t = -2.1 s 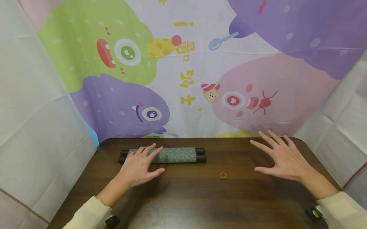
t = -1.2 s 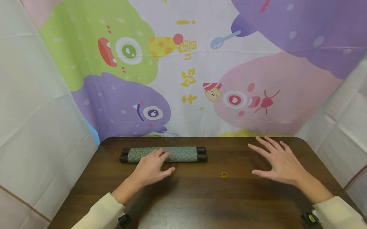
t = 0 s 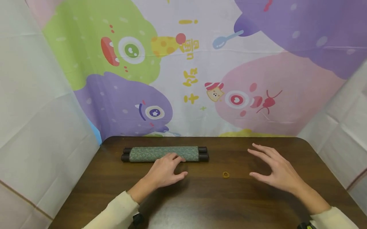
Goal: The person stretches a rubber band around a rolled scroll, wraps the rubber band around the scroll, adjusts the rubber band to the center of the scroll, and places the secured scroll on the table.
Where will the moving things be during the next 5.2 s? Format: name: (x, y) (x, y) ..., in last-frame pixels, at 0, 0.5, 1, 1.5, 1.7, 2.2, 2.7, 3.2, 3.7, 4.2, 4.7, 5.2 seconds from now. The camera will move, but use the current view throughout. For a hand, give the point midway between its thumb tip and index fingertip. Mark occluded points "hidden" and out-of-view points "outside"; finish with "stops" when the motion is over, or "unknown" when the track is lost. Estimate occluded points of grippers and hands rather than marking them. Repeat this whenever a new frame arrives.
left hand: (184, 164) (190, 165) (193, 164) (200, 164) (203, 165) (208, 166) (212, 169) (219, 169) stops
right hand: (244, 160) (243, 159) (242, 158) (240, 160) (239, 160) (239, 161) (238, 162) (237, 164) (235, 166) stops

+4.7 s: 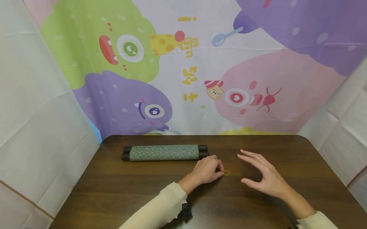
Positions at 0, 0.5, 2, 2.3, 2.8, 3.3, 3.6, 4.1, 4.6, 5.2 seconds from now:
yellow rubber band: (227, 172) (226, 171) (206, 162) (204, 158) (199, 151) (197, 149) (197, 148) (200, 148) (201, 149) (204, 150)
left hand: (219, 170) (218, 169) (202, 158) (199, 154) (194, 148) (193, 146) (193, 145) (195, 145) (197, 146) (200, 147)
right hand: (236, 165) (236, 164) (236, 162) (235, 162) (235, 159) (229, 153) (226, 151) (222, 150) (220, 148) (217, 147)

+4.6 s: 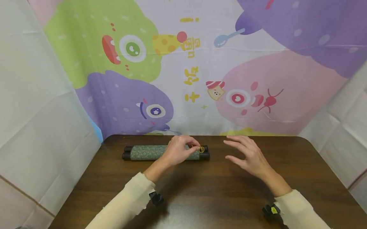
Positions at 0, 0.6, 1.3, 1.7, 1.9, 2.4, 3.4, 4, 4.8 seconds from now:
yellow rubber band: (202, 149) (205, 150) (208, 151) (209, 151) stops
left hand: (197, 146) (201, 147) (204, 147) (205, 148) (205, 148) (206, 149) (206, 150) (204, 149) (198, 148)
right hand: (221, 148) (218, 147) (214, 148) (212, 149) (212, 149) (210, 150) (213, 153) (215, 153) (219, 152)

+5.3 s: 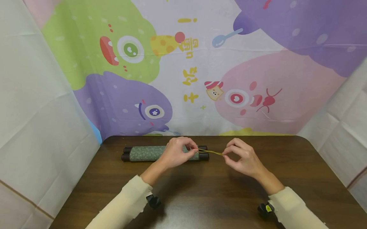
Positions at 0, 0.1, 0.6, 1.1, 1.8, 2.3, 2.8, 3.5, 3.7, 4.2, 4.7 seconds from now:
yellow rubber band: (210, 151) (210, 152) (210, 152) (211, 153) (199, 154) (194, 158) (195, 158) (198, 150) (201, 151) (203, 149) (199, 153)

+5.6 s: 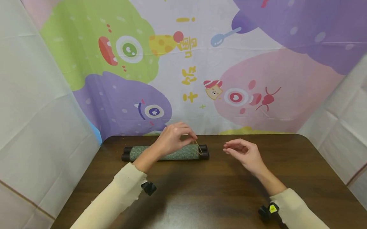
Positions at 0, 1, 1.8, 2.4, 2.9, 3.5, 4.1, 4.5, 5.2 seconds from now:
yellow rubber band: (198, 148) (203, 150) (207, 151) (208, 150) (209, 151) (210, 153) (209, 158) (209, 154) (210, 160)
left hand: (193, 138) (199, 140) (202, 142) (203, 143) (205, 144) (206, 145) (207, 145) (206, 145) (207, 149)
right hand: (223, 146) (217, 148) (211, 147) (210, 148) (208, 151) (206, 153) (203, 160) (203, 157) (200, 164)

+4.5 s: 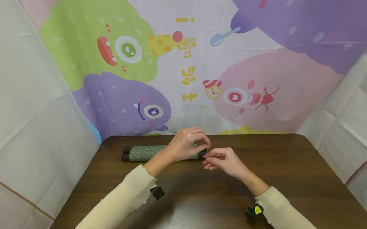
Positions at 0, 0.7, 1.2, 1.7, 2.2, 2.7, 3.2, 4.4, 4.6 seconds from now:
yellow rubber band: (209, 153) (210, 160) (211, 158) (210, 160) (210, 161) (209, 161) (210, 162) (216, 161) (217, 160)
left hand: (206, 144) (206, 149) (206, 148) (207, 146) (206, 149) (205, 147) (201, 145) (187, 145) (183, 146)
right hand: (203, 157) (199, 164) (201, 161) (201, 161) (200, 160) (201, 160) (200, 161) (205, 161) (206, 160)

